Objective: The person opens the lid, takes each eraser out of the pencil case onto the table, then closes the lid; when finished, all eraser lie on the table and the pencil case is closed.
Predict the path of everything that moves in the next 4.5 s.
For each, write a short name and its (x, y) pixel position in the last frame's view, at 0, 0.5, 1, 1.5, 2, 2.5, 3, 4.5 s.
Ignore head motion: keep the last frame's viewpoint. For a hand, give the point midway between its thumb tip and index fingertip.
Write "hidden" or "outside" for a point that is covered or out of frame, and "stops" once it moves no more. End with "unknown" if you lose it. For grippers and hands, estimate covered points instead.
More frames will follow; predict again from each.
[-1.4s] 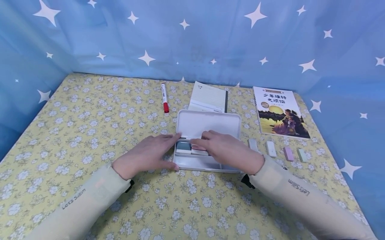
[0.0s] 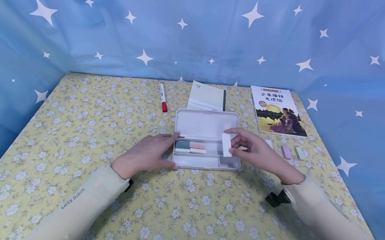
long white eraser: (227, 145) (247, 156) (251, 165) stops
right hand: (231, 142) (252, 153) (256, 161) (256, 161) (257, 161) (258, 158) (235, 146) (198, 147)

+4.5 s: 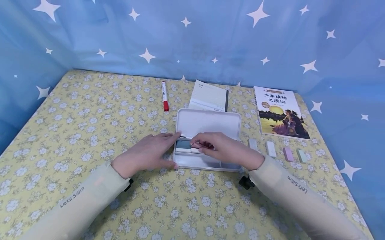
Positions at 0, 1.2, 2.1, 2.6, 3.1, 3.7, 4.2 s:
pink eraser: (198, 146) (213, 142) (254, 157) (267, 167) stops
right hand: (199, 148) (218, 140) (259, 153) (274, 161) (275, 163) (275, 164) (276, 157)

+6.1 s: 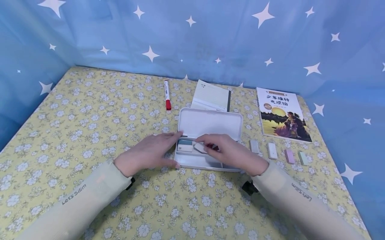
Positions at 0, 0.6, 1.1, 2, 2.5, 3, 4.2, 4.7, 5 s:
white rounded eraser: (200, 147) (206, 144) (218, 143) (268, 152) (287, 165) (294, 176) (291, 177) stops
right hand: (203, 146) (210, 140) (225, 140) (275, 149) (295, 163) (301, 175) (297, 173) (296, 159) (264, 147)

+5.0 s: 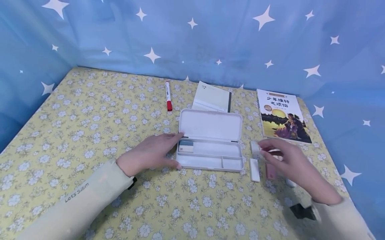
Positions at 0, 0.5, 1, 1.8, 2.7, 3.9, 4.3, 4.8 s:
white square eraser with logo: (186, 148) (186, 148) (186, 148) (185, 149) (190, 141) (238, 147) (264, 154) (295, 167)
right hand: (264, 148) (209, 146) (192, 149) (186, 151) (194, 140) (244, 145) (271, 152) (304, 167)

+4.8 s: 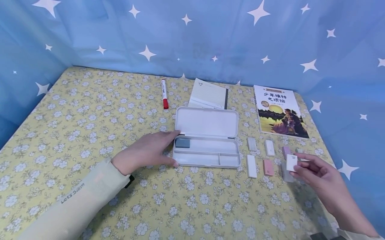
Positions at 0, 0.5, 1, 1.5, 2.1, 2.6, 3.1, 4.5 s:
white square eraser with logo: (292, 163) (300, 171) stops
right hand: (300, 163) (307, 169) (310, 171) (309, 169) (275, 145) (208, 141) (188, 144) (185, 146)

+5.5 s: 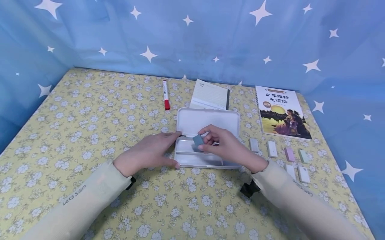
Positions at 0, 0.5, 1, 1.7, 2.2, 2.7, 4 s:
dark teal eraser: (199, 141) (220, 144) (255, 149) (305, 162) (318, 173) (319, 175) hidden
right hand: (203, 142) (225, 145) (261, 149) (310, 161) (328, 169) (329, 173) (243, 116)

